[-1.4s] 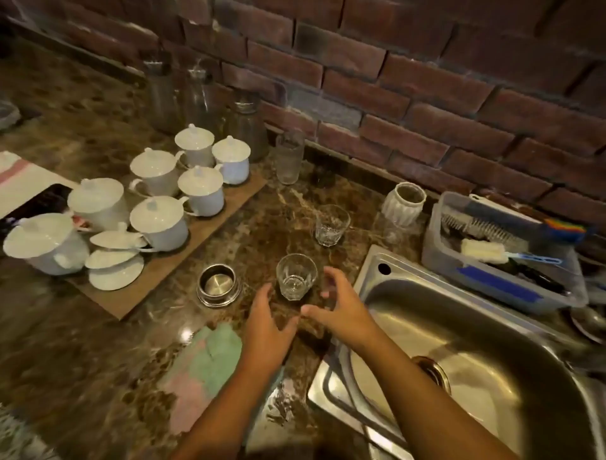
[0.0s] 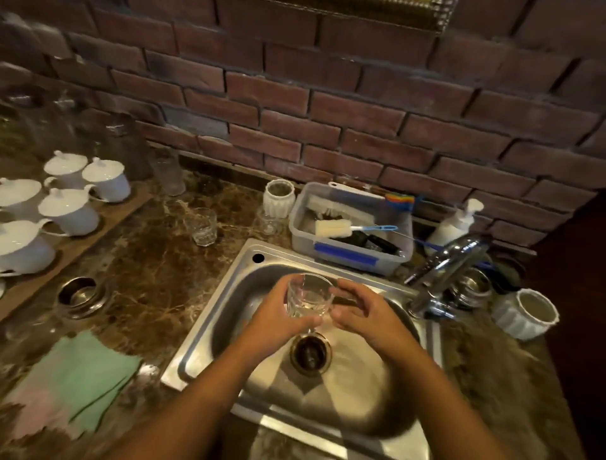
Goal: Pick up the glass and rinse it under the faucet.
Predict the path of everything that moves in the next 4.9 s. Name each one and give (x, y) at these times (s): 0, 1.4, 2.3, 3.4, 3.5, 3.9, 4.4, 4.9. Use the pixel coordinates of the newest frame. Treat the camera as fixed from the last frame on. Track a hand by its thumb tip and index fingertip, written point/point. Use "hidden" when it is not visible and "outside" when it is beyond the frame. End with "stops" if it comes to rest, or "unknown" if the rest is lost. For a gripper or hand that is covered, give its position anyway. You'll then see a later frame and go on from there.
small clear faceted glass: (309, 297) (380, 310) (371, 312) (380, 299) (382, 305) (379, 302) (372, 306) (382, 324)
chrome faucet handle: (443, 308) (453, 300) (459, 309) stops
left hand: (320, 321)/(308, 277) (390, 341)/(374, 294) (381, 330)/(378, 299) (362, 288)/(375, 297) (378, 296)/(390, 310) (363, 282)/(376, 287) (367, 300)/(384, 313) (392, 308)/(387, 307)
right hand: (331, 316)/(335, 284) (475, 289)/(448, 298) (378, 314)/(359, 305) (368, 307)/(354, 309) (362, 326)/(358, 319) (385, 296)/(368, 297) (355, 321)/(351, 323) (391, 305)/(371, 305)

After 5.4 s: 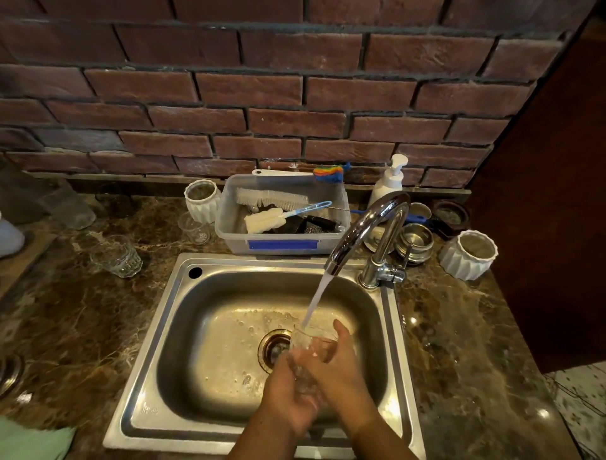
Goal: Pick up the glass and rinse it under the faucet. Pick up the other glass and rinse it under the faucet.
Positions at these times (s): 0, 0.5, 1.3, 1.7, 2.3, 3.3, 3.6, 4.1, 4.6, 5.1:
small clear faceted glass: (309, 355) (354, 366) (441, 304) stops
small clear faceted glass: (117, 257) (117, 257) (117, 257) (117, 257) (117, 257) (153, 279) (264, 314) (306, 329) (308, 323) (299, 317)
left hand: (298, 345)/(322, 351) (341, 369)/(350, 380) (334, 430)/(294, 439) (299, 449)/(269, 434) (187, 417)/(178, 412) (183, 411)/(174, 407) (194, 388)/(188, 379) (294, 313)/(314, 323) (290, 293)/(292, 298) (293, 311)/(311, 319)
right hand: (290, 350)/(325, 318) (346, 360)/(347, 350) (426, 316)/(454, 282) (433, 328)/(476, 299) (147, 316)/(166, 285) (134, 299)/(158, 265) (243, 330)/(270, 295) (287, 352)/(307, 314) (303, 319)/(290, 313) (275, 339)/(282, 338)

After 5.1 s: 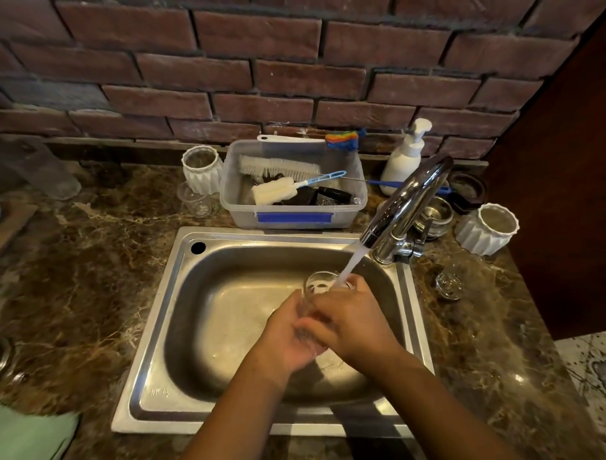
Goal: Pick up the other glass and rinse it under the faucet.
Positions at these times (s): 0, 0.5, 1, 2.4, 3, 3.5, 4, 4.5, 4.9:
small clear faceted glass: (322, 294) (314, 306) (320, 289) (330, 290) (327, 301) (331, 297) (333, 333) (347, 294) (338, 318)
left hand: (314, 288)/(334, 295) (317, 278)/(323, 283) (303, 280)/(318, 282) (323, 282)/(338, 291) (320, 270)/(335, 275) (323, 263)/(354, 292) (348, 312)/(349, 321) (351, 322)/(345, 265) (303, 296)/(343, 300)
right hand: (298, 317)/(305, 316) (324, 275)/(302, 280) (300, 291)/(293, 301) (306, 305)/(310, 311) (322, 271)/(314, 290) (346, 259)/(334, 260) (346, 308)/(320, 321) (324, 323)/(343, 270) (316, 317)/(331, 298)

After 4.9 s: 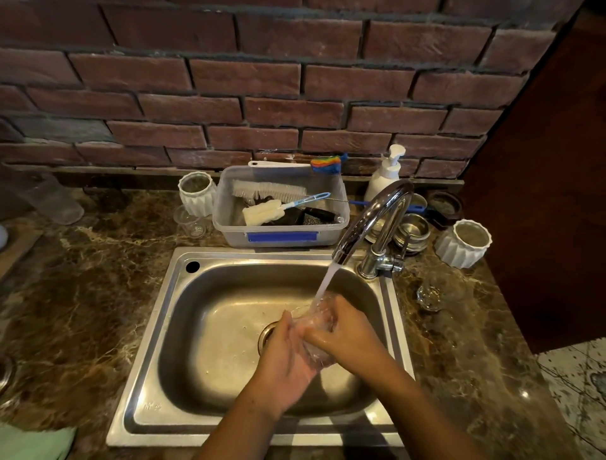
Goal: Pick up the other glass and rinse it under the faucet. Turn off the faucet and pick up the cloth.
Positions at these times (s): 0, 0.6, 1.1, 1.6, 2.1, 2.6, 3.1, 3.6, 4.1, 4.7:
small clear faceted glass: (317, 329) (328, 391) (399, 354) (465, 337) (464, 349) (459, 347) stops
green and pink cloth: (35, 443) (35, 443) (35, 443) (35, 443) (35, 443) (35, 443) (35, 443) (35, 443) (35, 443) outside
left hand: (287, 310)/(325, 313) (314, 354)/(332, 376) (326, 445)/(310, 369) (312, 450)/(291, 419) (314, 448)/(291, 419) (290, 443)/(271, 417) (287, 448)/(263, 420) (285, 451)/(261, 418) (288, 443)/(257, 423) (46, 456)/(56, 437)
right hand: (296, 328)/(312, 311) (323, 361)/(308, 385) (381, 370)/(403, 336) (444, 344)/(477, 319) (444, 357)/(479, 331) (427, 394)/(456, 380) (389, 295)/(405, 284) (390, 253)/(405, 242) (389, 266)/(402, 245) (113, 428)/(122, 399)

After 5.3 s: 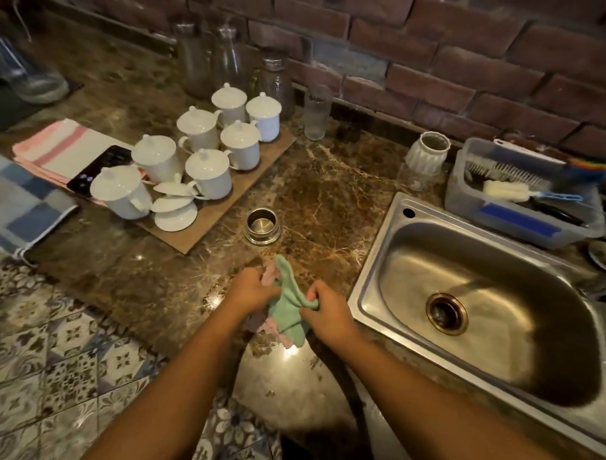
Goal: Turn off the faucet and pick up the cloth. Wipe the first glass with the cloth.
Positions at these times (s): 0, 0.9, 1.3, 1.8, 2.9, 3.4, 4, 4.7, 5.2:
green and pink cloth: (283, 304) outside outside outside outside outside outside outside outside
left hand: (279, 292)/(273, 290) outside outside outside outside outside outside outside outside
right hand: (306, 311)/(310, 303) outside outside outside outside outside outside outside outside

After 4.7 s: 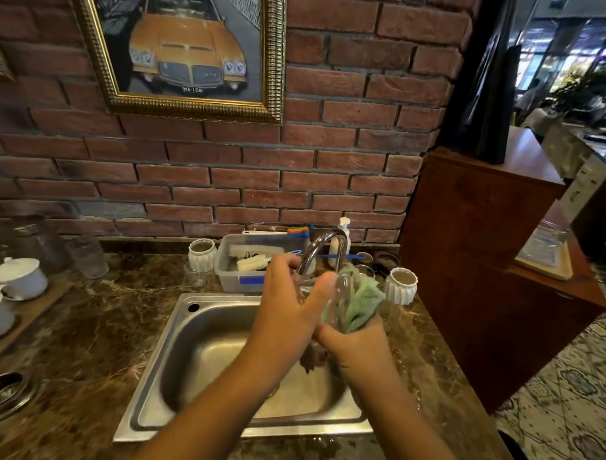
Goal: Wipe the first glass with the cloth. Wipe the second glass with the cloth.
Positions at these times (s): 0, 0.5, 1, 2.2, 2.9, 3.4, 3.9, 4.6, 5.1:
small clear faceted glass: (329, 300) (270, 335) (215, 352) (217, 360) (172, 438) outside outside (151, 454) hidden
green and pink cloth: (355, 300) (345, 323) (252, 319) (271, 350) (245, 379) (189, 452) outside (433, 415) hidden
left hand: (337, 268)/(311, 256) (275, 316)/(282, 318) (206, 306)/(225, 310) (231, 325)/(245, 332) (200, 391)/(237, 408) outside/(100, 449) outside (323, 375)/(311, 352) (402, 321)/(367, 295)
right hand: (304, 325)/(318, 291) (353, 295)/(336, 296) (242, 343)/(232, 334) (242, 356)/(235, 343) (244, 363)/(235, 361) (187, 447)/(180, 439) outside/(156, 455) (442, 409)/(417, 395) unknown

